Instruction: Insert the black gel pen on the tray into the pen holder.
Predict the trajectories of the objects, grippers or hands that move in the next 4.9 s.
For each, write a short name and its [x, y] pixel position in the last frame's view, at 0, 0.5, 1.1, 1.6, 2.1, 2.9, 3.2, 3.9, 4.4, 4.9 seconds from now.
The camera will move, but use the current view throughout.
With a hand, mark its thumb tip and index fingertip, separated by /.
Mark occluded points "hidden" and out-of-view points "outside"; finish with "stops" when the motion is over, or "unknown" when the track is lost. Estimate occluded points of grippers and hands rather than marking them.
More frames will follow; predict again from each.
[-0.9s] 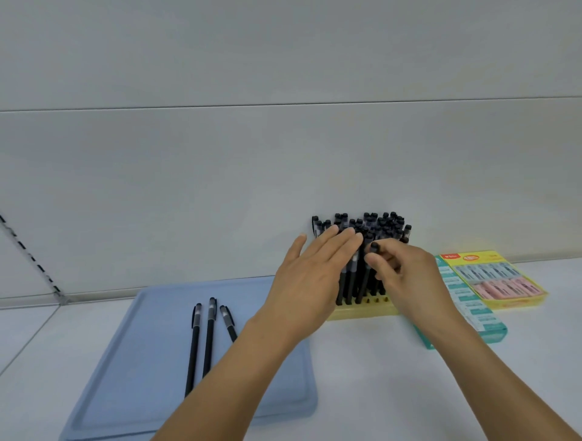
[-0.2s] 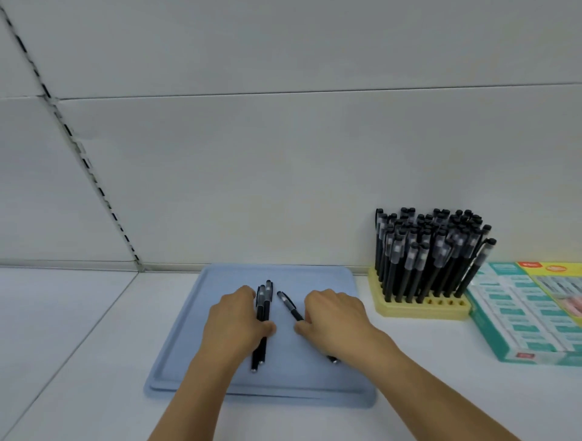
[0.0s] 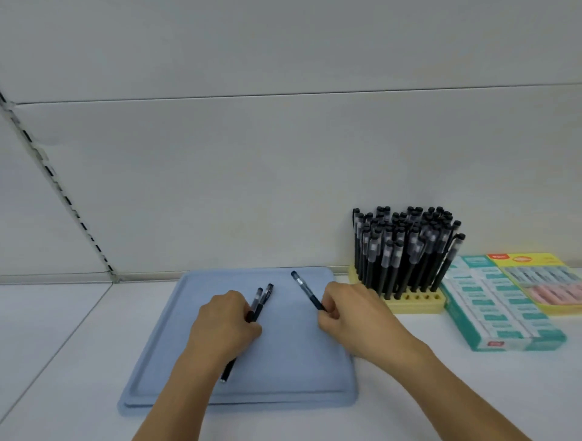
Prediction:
black gel pen: [242, 334] [316, 287] [399, 299] [374, 293] [395, 299] [454, 270] hidden hidden hidden hidden
black gel pen: [253, 321] [323, 275] [409, 291] [443, 266] [442, 270] hidden hidden hidden hidden hidden
black gel pen: [317, 304] [432, 264] hidden hidden hidden hidden hidden hidden hidden hidden
left hand: [251, 326]/[244, 324] [321, 282]/[329, 281] [407, 296]/[418, 294] [377, 292]/[385, 283] [401, 297]/[411, 291] [378, 277]/[369, 256] [443, 259]/[367, 204] [418, 271]/[368, 210] [408, 264]/[400, 209] [413, 276]/[372, 210]
right hand: [324, 308]/[331, 312] [426, 268]/[435, 273] [409, 264]/[407, 264] [445, 246]/[444, 253] [453, 253]/[450, 244] [442, 249]/[449, 259] [456, 221]/[457, 197] [454, 229]/[458, 198] [434, 247]/[447, 204] [425, 266]/[466, 206]

